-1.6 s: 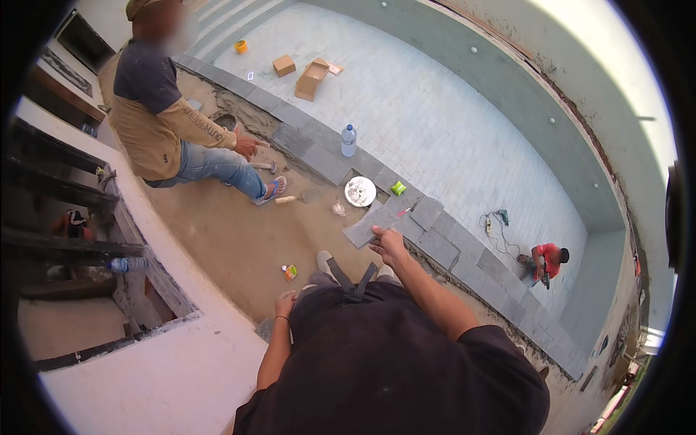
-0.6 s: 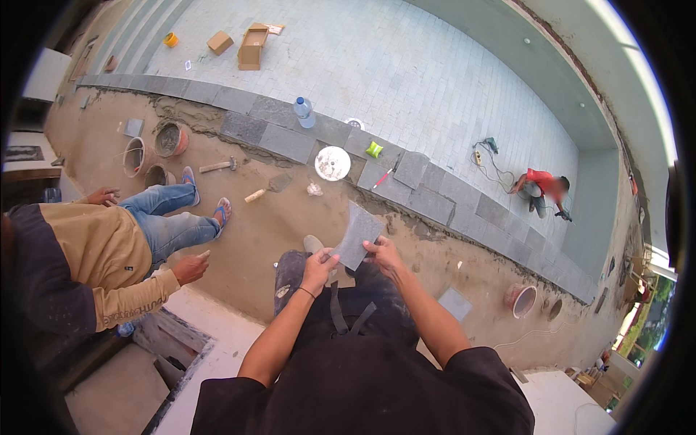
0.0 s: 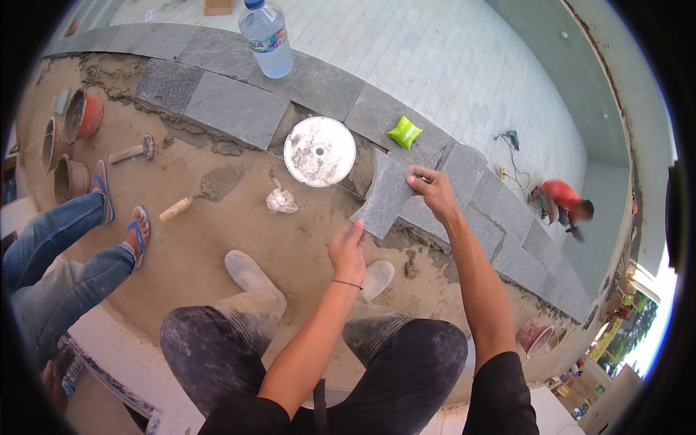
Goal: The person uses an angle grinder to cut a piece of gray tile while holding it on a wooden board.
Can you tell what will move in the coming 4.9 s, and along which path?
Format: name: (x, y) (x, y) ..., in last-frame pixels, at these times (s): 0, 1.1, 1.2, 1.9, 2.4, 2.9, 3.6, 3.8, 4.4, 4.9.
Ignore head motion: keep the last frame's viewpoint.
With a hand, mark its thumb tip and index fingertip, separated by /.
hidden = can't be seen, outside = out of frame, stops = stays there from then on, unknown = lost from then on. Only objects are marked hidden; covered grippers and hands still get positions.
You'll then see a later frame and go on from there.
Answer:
gray tile with a curved cutout: (386, 196) (375, 171) stops
left hand: (364, 229)/(363, 224) (365, 195)/(355, 195) stops
right hand: (411, 181)/(408, 177) (392, 156)/(393, 150) stops

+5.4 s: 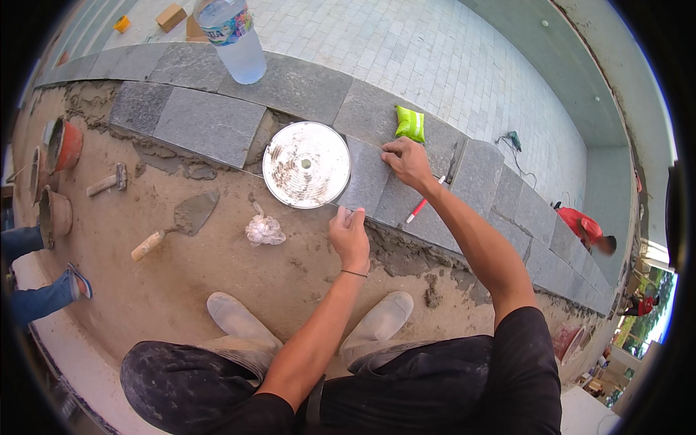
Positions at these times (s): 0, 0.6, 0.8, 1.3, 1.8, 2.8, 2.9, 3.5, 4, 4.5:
left hand: (360, 208)/(353, 210) (362, 209)/(349, 208) (362, 209)/(352, 209) (360, 209)/(350, 208) (358, 208)/(341, 204) (358, 206)/(345, 205) (358, 206)/(344, 204) (357, 207)/(342, 204) (349, 206)/(336, 202) (348, 204)/(332, 201)
right hand: (384, 156)/(385, 149) (384, 154)/(384, 148) (385, 154)/(384, 148) (386, 156)/(386, 148) (387, 155)/(386, 149) (387, 156)/(385, 149) (387, 156)/(386, 149) (387, 156)/(386, 149) (383, 152)/(378, 146) (379, 147)/(369, 142)

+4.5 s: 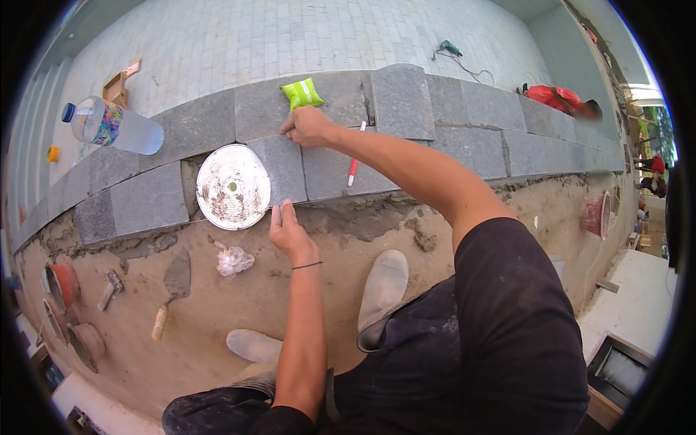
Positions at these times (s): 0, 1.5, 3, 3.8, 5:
gray tile with a curved cutout: (284, 170) (290, 164) stops
left hand: (286, 201)/(277, 204) (300, 198)/(288, 202) (300, 199)/(294, 201) (295, 201)/(299, 200) (291, 202)/(293, 200)
right hand: (291, 133)/(281, 133) (300, 132)/(294, 128) (306, 128)/(303, 126) (305, 129)/(302, 126) (302, 134)/(298, 127)

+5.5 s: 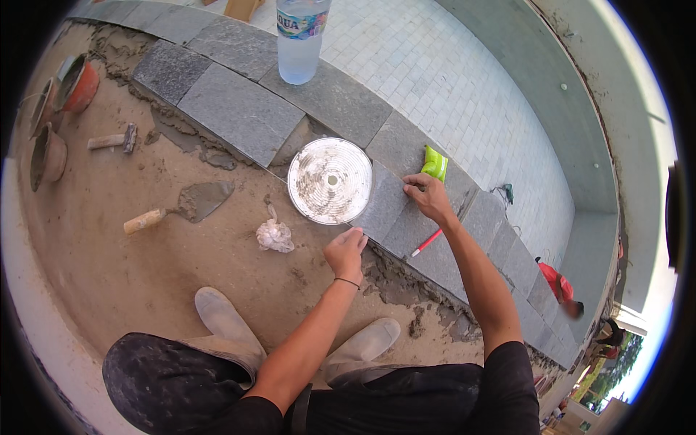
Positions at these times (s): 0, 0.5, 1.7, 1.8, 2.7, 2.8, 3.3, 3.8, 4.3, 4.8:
gray tile with a curved cutout: (384, 201) (382, 202) (459, 176) (485, 175) hidden hidden hidden hidden hidden outside
left hand: (358, 229)/(357, 228) (359, 229)/(357, 228) (432, 219)/(429, 192) (432, 224)/(451, 185) unknown
right hand: (407, 188)/(406, 180) (403, 187)/(404, 179) (483, 163)/(472, 143) (499, 157)/(488, 122) unknown

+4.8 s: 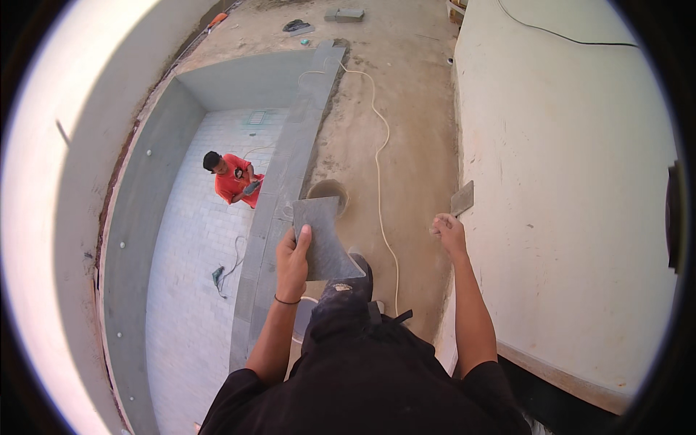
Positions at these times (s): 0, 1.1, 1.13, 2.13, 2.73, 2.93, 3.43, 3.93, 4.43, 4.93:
gray tile with a curved cutout: (322, 240) (395, 15) (396, 10) outside outside outside outside outside outside outside
left hand: (307, 226)/(314, 234) (384, 7)/(390, 15) (385, 2)/(391, 10) outside outside outside outside outside outside outside
right hand: (435, 223)/(434, 223) (455, 71)/(454, 74) (456, 61)/(455, 64) (433, 16)/(434, 18) outside outside/(426, 0) outside outside outside outside

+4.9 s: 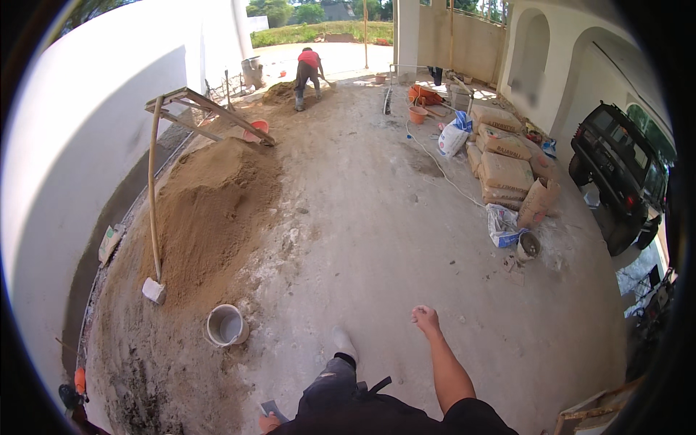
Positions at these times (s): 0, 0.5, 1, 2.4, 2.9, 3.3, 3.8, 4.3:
gray tile with a curved cutout: (274, 412) (295, 210) (330, 108) (336, 72) (347, 65) (347, 60) (338, 54) (330, 52)
left hand: (270, 409)/(262, 413) (290, 206)/(290, 212) (322, 105)/(323, 106) (336, 72)/(339, 72) (344, 63)/(347, 65) (344, 59)/(347, 60) (335, 53)/(337, 55) (327, 50)/(329, 52)
right hand: (414, 314)/(413, 315) (400, 303)/(400, 308) (384, 149)/(384, 151) (371, 94)/(371, 96) (374, 94)/(373, 94) (372, 70)/(372, 71) (361, 75)/(362, 75) (349, 66)/(349, 66)

